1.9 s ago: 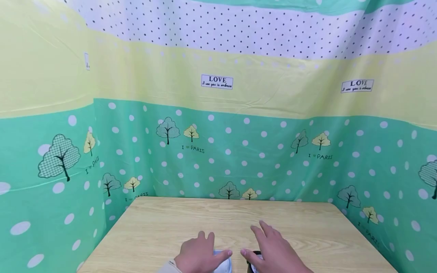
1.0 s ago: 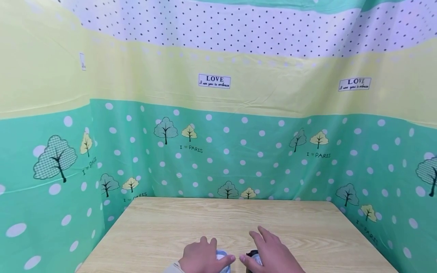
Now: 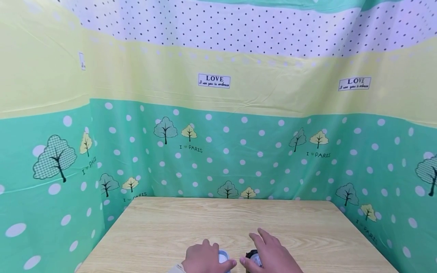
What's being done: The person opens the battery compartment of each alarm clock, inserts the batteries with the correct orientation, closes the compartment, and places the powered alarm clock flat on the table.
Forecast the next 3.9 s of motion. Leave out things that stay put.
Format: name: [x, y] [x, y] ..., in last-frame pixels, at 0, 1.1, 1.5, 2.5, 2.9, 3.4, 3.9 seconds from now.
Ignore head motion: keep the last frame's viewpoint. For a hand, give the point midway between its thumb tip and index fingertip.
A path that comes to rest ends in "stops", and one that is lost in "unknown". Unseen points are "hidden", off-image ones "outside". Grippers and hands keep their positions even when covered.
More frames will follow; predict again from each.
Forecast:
light blue alarm clock: [222, 262] [222, 260] [222, 257] [223, 254] stops
left hand: [221, 262] [220, 263] [220, 259] [221, 253] stops

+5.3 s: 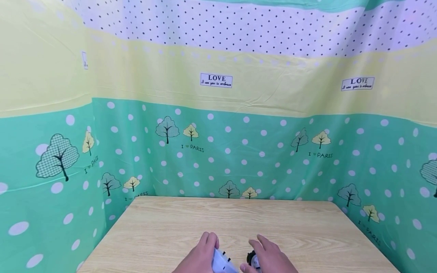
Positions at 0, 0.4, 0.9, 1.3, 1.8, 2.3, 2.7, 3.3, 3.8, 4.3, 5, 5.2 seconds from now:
right hand: [242, 257] [242, 257] [241, 259] [240, 262] [238, 263] [237, 267] [236, 271] outside outside stops

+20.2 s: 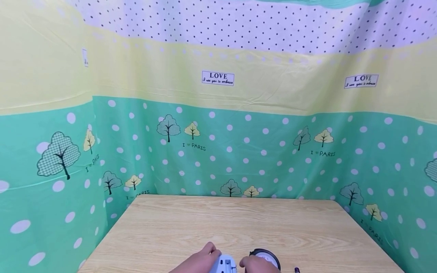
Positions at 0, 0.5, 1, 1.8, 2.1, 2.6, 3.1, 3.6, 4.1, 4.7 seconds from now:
left hand: [220, 271] [220, 271] [221, 272] [221, 272] [221, 272] [221, 271] [219, 272] [211, 270] [201, 268] [187, 269]
right hand: outside outside outside [223, 271] [223, 271] [224, 271] stops

